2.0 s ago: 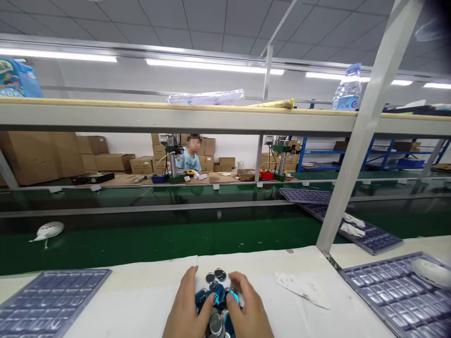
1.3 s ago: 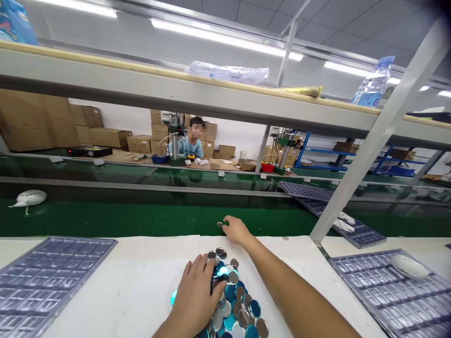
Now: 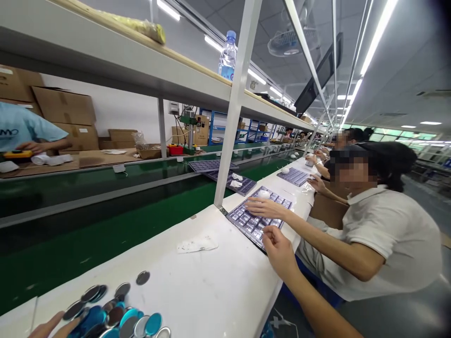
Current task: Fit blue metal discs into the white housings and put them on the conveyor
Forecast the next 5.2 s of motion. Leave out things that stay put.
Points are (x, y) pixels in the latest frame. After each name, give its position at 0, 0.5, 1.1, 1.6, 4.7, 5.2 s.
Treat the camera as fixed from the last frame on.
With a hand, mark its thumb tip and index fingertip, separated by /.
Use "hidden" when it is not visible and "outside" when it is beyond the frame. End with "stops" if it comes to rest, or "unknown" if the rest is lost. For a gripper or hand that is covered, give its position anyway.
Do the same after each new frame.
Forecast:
white round housing: (262, 195) (260, 196) outside outside outside hidden
white round housing: hidden hidden hidden hidden (213, 219) outside
blue metal disc: (143, 278) (143, 278) (142, 285) (152, 277) outside hidden
right hand: (266, 233)/(264, 230) (248, 200)/(256, 191) (133, 287)/(129, 277) (156, 275)/(151, 282) (209, 225)/(224, 196) (131, 298)/(113, 306)

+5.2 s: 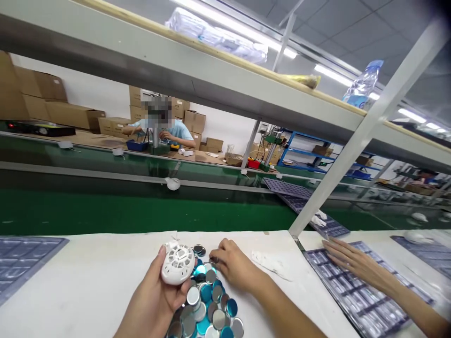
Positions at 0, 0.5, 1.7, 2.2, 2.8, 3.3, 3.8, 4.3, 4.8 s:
white round housing: (178, 264) (192, 270) (203, 295) (184, 241) (169, 197) hidden hidden hidden hidden
white round housing: hidden (331, 252) (331, 252) (337, 228) (244, 252) (174, 259) (191, 268) (199, 279) (198, 282)
blue metal disc: (214, 260) (221, 270) (204, 314) hidden hidden hidden hidden hidden hidden
blue metal disc: hidden hidden hidden hidden hidden (211, 271) (219, 279) (210, 286) (204, 288)
left hand: (172, 247)/(181, 249) (184, 255)/(197, 257) (204, 294)/(203, 270) unknown
right hand: (219, 261)/(209, 258) (224, 261)/(222, 263) (207, 310)/(194, 277) (312, 226)/(317, 218) (242, 252)/(258, 222) (216, 280)/(213, 276) (218, 272)/(221, 279) (212, 282)/(215, 282) (206, 286)/(212, 262)

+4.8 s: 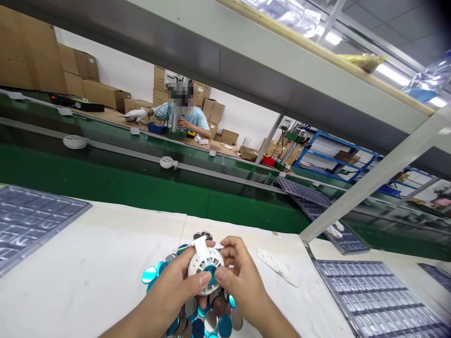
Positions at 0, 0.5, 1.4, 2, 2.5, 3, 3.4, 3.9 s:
white round housing: (206, 269) (203, 275) (191, 182) stops
white round housing: hidden hidden (372, 262) (389, 265) (303, 252) (199, 263) (204, 259) (207, 266)
blue metal disc: (210, 275) (202, 282) hidden hidden hidden hidden hidden hidden
blue metal disc: hidden hidden hidden hidden hidden (220, 254) (230, 253) (214, 276)
left hand: (216, 271)/(216, 254) (206, 264)/(213, 260) (190, 235)/(201, 235) unknown
right hand: (212, 274)/(219, 251) (215, 275)/(208, 245) (254, 236)/(234, 256) (385, 254)/(395, 257) (299, 256)/(317, 234) (224, 256)/(216, 248) (234, 250)/(228, 251) (218, 276)/(213, 273)

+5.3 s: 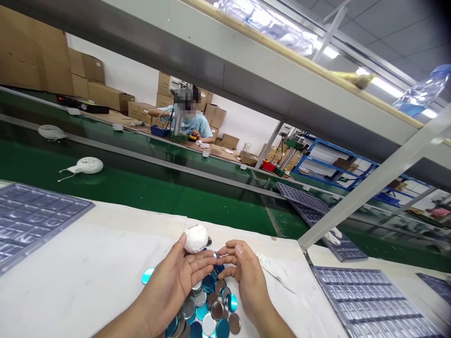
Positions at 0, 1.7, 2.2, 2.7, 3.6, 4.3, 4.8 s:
white round housing: (197, 238) (63, 154) stops
white round housing: hidden (393, 280) (387, 278) (293, 252) (197, 265) (204, 258) (205, 263)
blue metal disc: hidden hidden hidden hidden (227, 262) (217, 270) (213, 271)
left hand: (194, 236)/(205, 239) (225, 333)/(243, 310) unknown
right hand: (237, 243)/(227, 247) (313, 233)/(316, 229) (389, 275)/(399, 281) (284, 258)/(303, 232) (229, 262)/(224, 269) (222, 269)/(218, 262) (218, 270)/(212, 268)

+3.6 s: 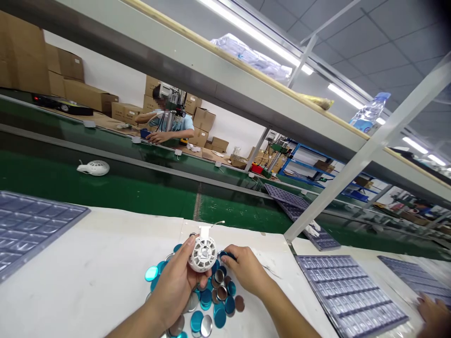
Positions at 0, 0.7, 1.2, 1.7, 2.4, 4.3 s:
white round housing: (203, 253) (207, 250) (208, 254) (211, 254) (210, 267) (140, 172)
blue metal disc: (224, 256) (218, 261) (213, 262) (215, 262) (208, 284) hidden
left hand: (197, 237)/(207, 240) (201, 241)/(200, 233) (203, 246)/(201, 238) (210, 252)/(204, 240) (208, 266)/(207, 250) (211, 250)/(210, 248)
right hand: (226, 256)/(222, 263) (221, 259)/(217, 254) (218, 261)/(212, 260) (216, 259)/(222, 250) unknown

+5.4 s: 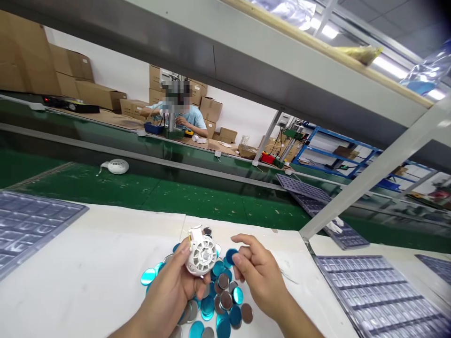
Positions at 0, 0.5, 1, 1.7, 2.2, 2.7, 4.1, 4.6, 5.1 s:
white round housing: (202, 254) (212, 265) (212, 268) (214, 285) (216, 282) (177, 227) (164, 172) stops
white round housing: hidden hidden hidden hidden hidden hidden (396, 264) (394, 266) (336, 263)
blue metal disc: (231, 256) (218, 276) (219, 274) (213, 302) (218, 294) hidden hidden hidden hidden
left hand: (193, 242)/(206, 237) (205, 257)/(205, 244) (207, 254)/(210, 245) (212, 290)/(215, 262) (215, 278)/(213, 258) (172, 224)/(187, 224) unknown
right hand: (234, 253)/(229, 249) (222, 277)/(217, 274) (221, 275)/(219, 273) (220, 299)/(209, 261) (206, 306)/(203, 265) (248, 236)/(232, 239) (272, 222)/(268, 240) (397, 262)/(410, 268) unknown

